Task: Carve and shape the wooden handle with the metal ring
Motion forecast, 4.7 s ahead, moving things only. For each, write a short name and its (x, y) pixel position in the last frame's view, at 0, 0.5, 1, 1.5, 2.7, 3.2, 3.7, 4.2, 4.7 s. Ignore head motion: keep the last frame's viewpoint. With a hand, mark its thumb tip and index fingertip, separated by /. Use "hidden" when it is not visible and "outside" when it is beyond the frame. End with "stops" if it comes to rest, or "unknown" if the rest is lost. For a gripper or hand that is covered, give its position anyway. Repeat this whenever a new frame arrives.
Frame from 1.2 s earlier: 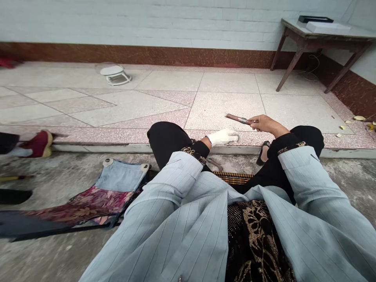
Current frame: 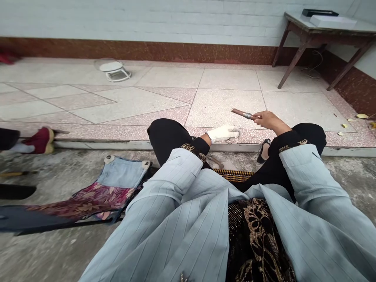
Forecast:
wooden handle with metal ring: (254, 118) (248, 135) (252, 124) (247, 122) (255, 121) (248, 135) (252, 127) (248, 121) (254, 114)
left hand: (240, 135)/(239, 139) (235, 129)/(236, 132) (240, 136)/(238, 139) (238, 127)/(237, 132) (239, 136)/(239, 139) (236, 131)/(237, 134) (241, 137)/(239, 141) (240, 129)/(239, 134) (243, 136)/(242, 140)
right hand: (255, 122)/(251, 119) (254, 140)/(244, 137) (255, 128)/(250, 124) (250, 128)/(242, 124) (256, 125)/(252, 121) (253, 140)/(243, 137) (255, 131)/(250, 129) (251, 129)/(244, 126) (256, 118)/(252, 114)

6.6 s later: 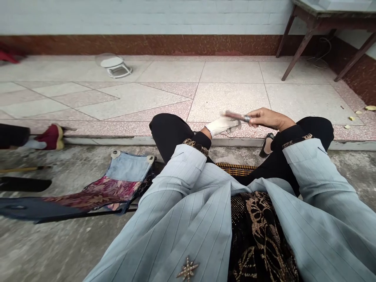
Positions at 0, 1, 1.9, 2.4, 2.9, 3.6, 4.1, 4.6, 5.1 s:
wooden handle with metal ring: (252, 120) (246, 113) (252, 133) (255, 106) (252, 137) (257, 122) (251, 112) (258, 109) (252, 114)
left hand: (241, 125)/(239, 129) (236, 130)/(236, 133) (236, 130)/(235, 134) (240, 128)/(240, 132) (238, 128)/(237, 132) (240, 130)/(240, 134) (240, 126)/(240, 131) (239, 131)/(240, 134) (233, 121)/(233, 125)
right hand: (248, 124)/(246, 125) (243, 113)/(243, 115) (249, 137)/(249, 137) (249, 106)/(248, 108) (251, 140)/(248, 139) (250, 125)/(250, 125) (245, 111)/(247, 113) (254, 110)/(254, 109) (248, 118)/(244, 118)

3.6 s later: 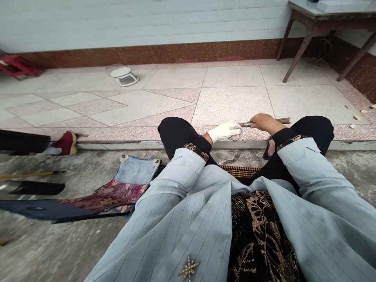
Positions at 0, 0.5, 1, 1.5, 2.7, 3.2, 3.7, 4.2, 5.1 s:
wooden handle with metal ring: (258, 123) (251, 114) (258, 110) (253, 116) (256, 112) (254, 126) (254, 120) (259, 106) (252, 120)
left hand: (241, 132)/(241, 136) (241, 127)/(241, 133) (240, 133)/(242, 136) (234, 123)/(235, 127) (242, 134)/(243, 136) (239, 126)/(238, 129) (241, 133)/(241, 136) (243, 126)/(243, 131) (242, 130)/(240, 134)
right hand: (251, 127)/(251, 126) (246, 113)/(248, 115) (255, 112)/(255, 111) (249, 119)/(245, 120) (252, 114)/(251, 114) (252, 130)/(246, 130) (251, 124)/(248, 121) (253, 106)/(251, 106) (248, 121)/(244, 121)

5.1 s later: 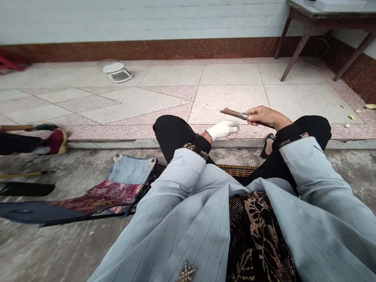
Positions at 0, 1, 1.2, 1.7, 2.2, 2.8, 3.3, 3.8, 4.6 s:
wooden handle with metal ring: (250, 119) (258, 121) (254, 134) (258, 105) (258, 132) (260, 104) (253, 131) (251, 111) (253, 122)
left hand: (240, 129)/(237, 133) (240, 136)/(241, 139) (237, 127)/(237, 130) (241, 127)/(241, 132) (238, 132)/(238, 136) (241, 131)/(241, 135) (234, 123)/(234, 128) (241, 131)/(238, 137) (236, 123)/(235, 130)
right hand: (246, 120)/(242, 120) (251, 124)/(249, 121) (252, 139)/(248, 138) (252, 101)/(251, 102) (254, 137)/(251, 136) (253, 99)/(252, 101) (251, 135)/(248, 135) (246, 110)/(248, 112) (250, 127)/(247, 128)

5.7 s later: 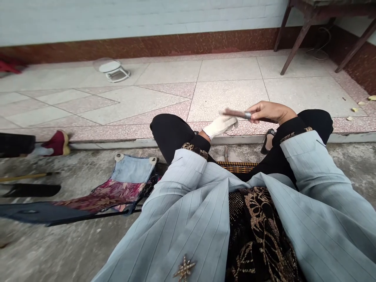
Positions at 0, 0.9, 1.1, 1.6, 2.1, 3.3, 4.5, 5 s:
wooden handle with metal ring: (253, 117) (252, 132) (249, 111) (257, 122) (253, 103) (251, 108) (252, 105) (259, 124)
left hand: (236, 118)/(236, 126) (237, 121)/(234, 128) (236, 116)/(237, 127) (242, 136)/(238, 138) (239, 122)/(237, 131) (241, 126)/(238, 133) (243, 125)/(241, 134) (243, 134)/(238, 138)
right hand: (247, 121)/(243, 121) (250, 137)/(246, 138) (245, 114)/(243, 116) (250, 127)/(251, 125) (247, 102)/(247, 106) (245, 109)/(247, 110) (245, 104)/(245, 107) (251, 130)/(251, 131)

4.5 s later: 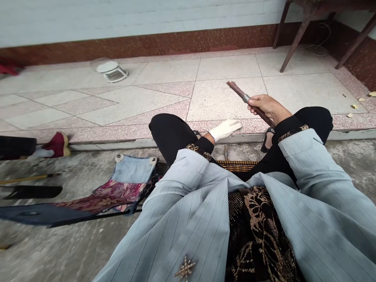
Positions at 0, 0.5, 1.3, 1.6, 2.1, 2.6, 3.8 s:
wooden handle with metal ring: (251, 103) (258, 123) (252, 106) (252, 116) (256, 133) (247, 110) (254, 114)
left hand: (242, 124)/(241, 133) (242, 133)/(238, 137) (242, 125)/(240, 133) (241, 130)/(237, 137) (237, 130)/(233, 135) (238, 128)/(237, 136) (244, 130)/(241, 136)
right hand: (244, 102)/(244, 106) (251, 129)/(250, 130) (247, 108)/(246, 107) (246, 118)/(246, 116) (252, 140)/(251, 138) (243, 111)/(244, 112) (251, 113)/(250, 114)

